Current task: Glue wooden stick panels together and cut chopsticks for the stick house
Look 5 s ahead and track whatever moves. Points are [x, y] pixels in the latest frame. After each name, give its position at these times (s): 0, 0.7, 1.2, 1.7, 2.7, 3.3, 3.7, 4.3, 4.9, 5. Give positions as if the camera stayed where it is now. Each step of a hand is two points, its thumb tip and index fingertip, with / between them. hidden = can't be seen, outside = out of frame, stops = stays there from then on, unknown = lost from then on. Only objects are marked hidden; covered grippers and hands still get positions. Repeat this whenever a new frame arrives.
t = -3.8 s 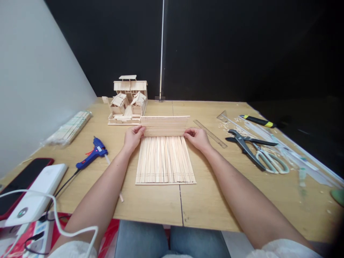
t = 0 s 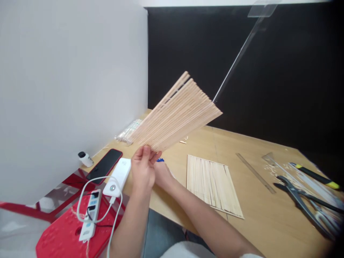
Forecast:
narrow rectangular wooden stick panel: [173, 117] [158, 100] [196, 124] [194, 128] stops
blue hot glue gun: hidden [233, 176] [240, 172] [218, 157] [210, 157] [213, 158] [213, 158] [215, 160] [218, 160] [219, 160]
left hand: [149, 145]/[148, 148] [152, 137]/[148, 139] [185, 136]/[184, 139] [181, 139]/[180, 141] stops

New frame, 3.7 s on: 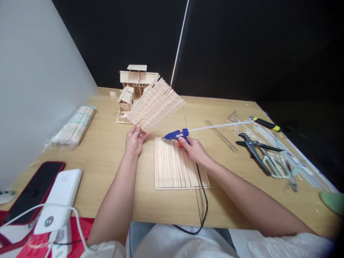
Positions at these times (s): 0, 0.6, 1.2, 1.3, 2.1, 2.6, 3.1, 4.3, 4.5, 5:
blue hot glue gun: [180, 135] [183, 136] [185, 136] [186, 136] [187, 137] [190, 137] [190, 137] [198, 138] [196, 138] [192, 137]
right hand: [179, 137]/[181, 148] [181, 138]/[183, 143] [184, 138]/[184, 144] [184, 138]/[185, 144] [185, 139]/[185, 145] [188, 140]/[187, 144] [188, 140]/[188, 145] [195, 141]/[196, 147] [194, 142]/[194, 148] [190, 141]/[191, 147]

